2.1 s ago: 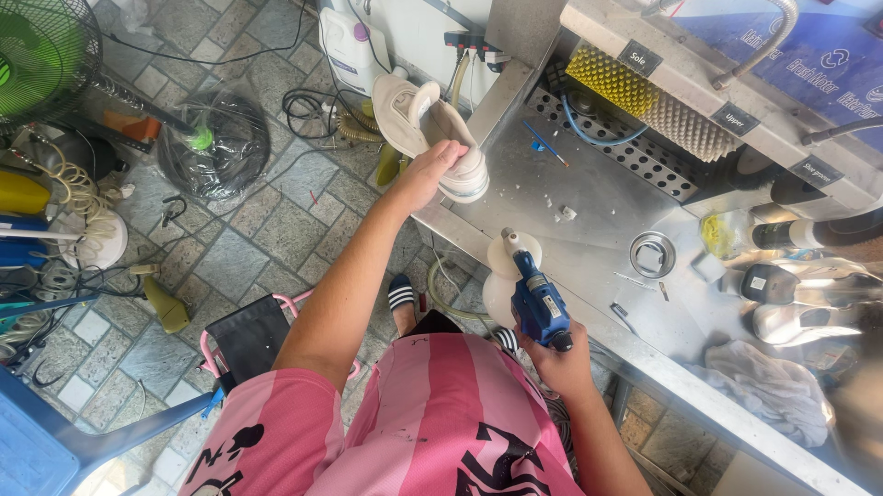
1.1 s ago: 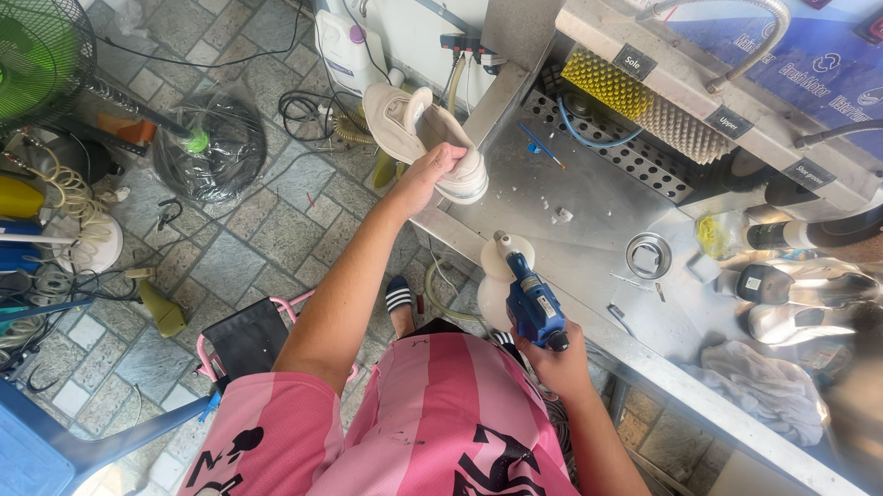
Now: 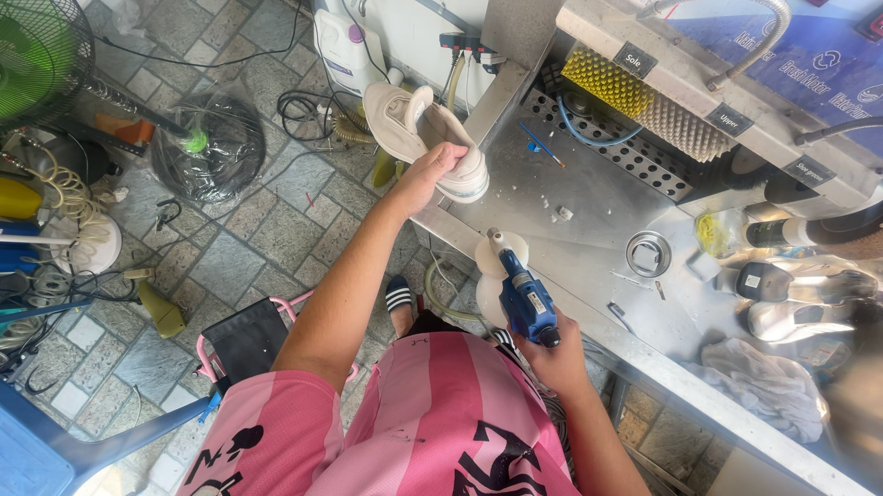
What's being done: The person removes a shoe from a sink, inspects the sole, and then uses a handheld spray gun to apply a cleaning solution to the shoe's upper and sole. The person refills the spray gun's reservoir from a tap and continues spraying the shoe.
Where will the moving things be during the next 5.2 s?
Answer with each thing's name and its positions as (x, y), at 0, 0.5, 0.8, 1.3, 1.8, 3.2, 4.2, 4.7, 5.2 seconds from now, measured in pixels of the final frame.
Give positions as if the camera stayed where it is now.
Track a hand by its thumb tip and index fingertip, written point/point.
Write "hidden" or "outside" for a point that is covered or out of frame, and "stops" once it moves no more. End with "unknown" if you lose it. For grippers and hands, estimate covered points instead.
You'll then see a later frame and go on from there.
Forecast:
white sneaker: (424, 138) (424, 138) (427, 135) (436, 134) (438, 136) (442, 162) (455, 178) (460, 183) (463, 180)
blue spray gun with white reservoir: (521, 292) (531, 291) (537, 290) (540, 291) (556, 293) (575, 296) (575, 320) (588, 324) (588, 305)
left hand: (447, 145)/(473, 153) (447, 145)/(472, 153) (448, 144)/(472, 153) (453, 148)/(471, 159) (467, 170)/(460, 164) (385, 166)/(381, 173) (445, 220)/(443, 183) (447, 195)/(440, 170) (451, 195)/(442, 167)
right hand: (511, 329)/(521, 311) (517, 333)/(525, 320) (521, 329)/(525, 324) (525, 329)/(528, 323) (544, 337)/(550, 324) (549, 324)/(558, 311) (541, 338)/(552, 331) (563, 359)/(574, 357) (577, 350)/(583, 350)

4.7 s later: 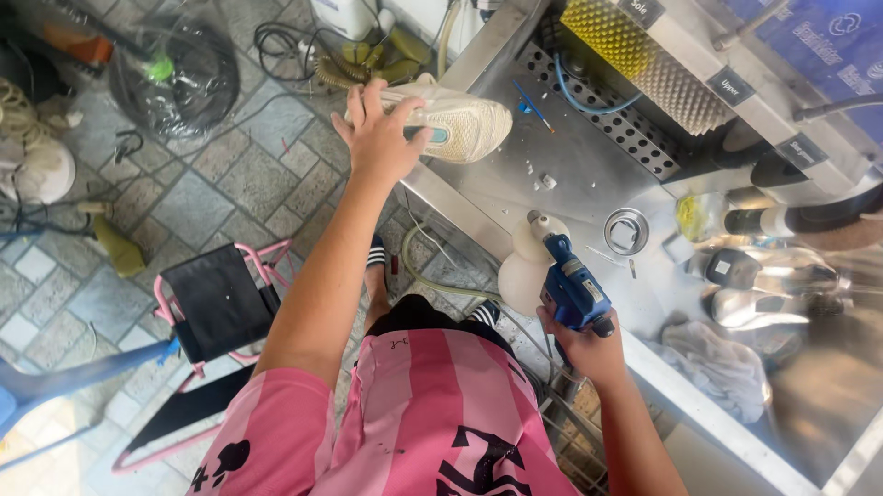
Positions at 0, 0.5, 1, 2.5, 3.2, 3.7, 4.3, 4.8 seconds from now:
blue spray gun with white reservoir: (568, 278) (570, 259) (566, 253) (551, 240) (541, 238) stops
left hand: (426, 138)/(419, 109) (431, 138)/(422, 106) (437, 137)/(424, 104) (436, 135)/(423, 104) (437, 140)/(417, 99) (438, 141)/(396, 91) (432, 146)/(402, 94) (432, 146)/(402, 95)
right hand: (541, 314)/(552, 312) (555, 305)/(561, 305) (555, 299)/(563, 295) (542, 284)/(551, 272) (534, 281)/(545, 262) (530, 278)/(539, 257) (529, 273)/(540, 262) (533, 275)/(541, 266)

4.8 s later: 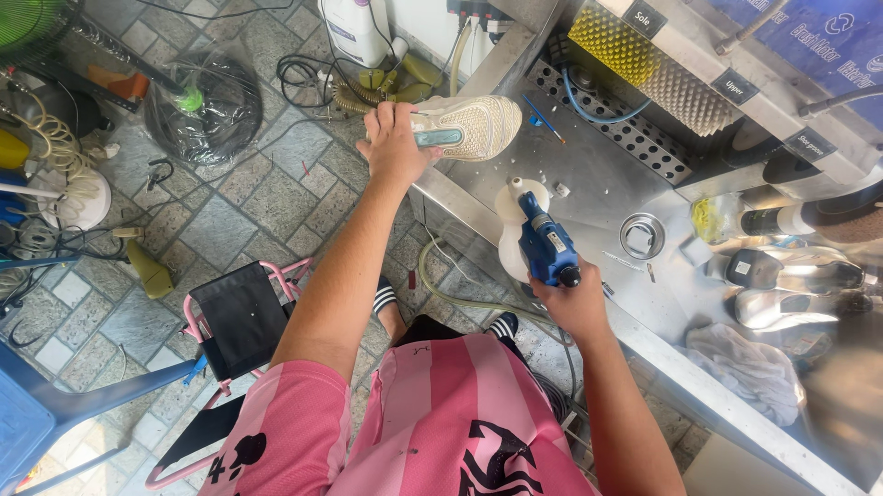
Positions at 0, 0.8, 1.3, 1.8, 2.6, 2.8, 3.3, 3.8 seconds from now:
left hand: (440, 157)/(413, 109) (439, 156)/(419, 112) (423, 148)/(419, 109) stops

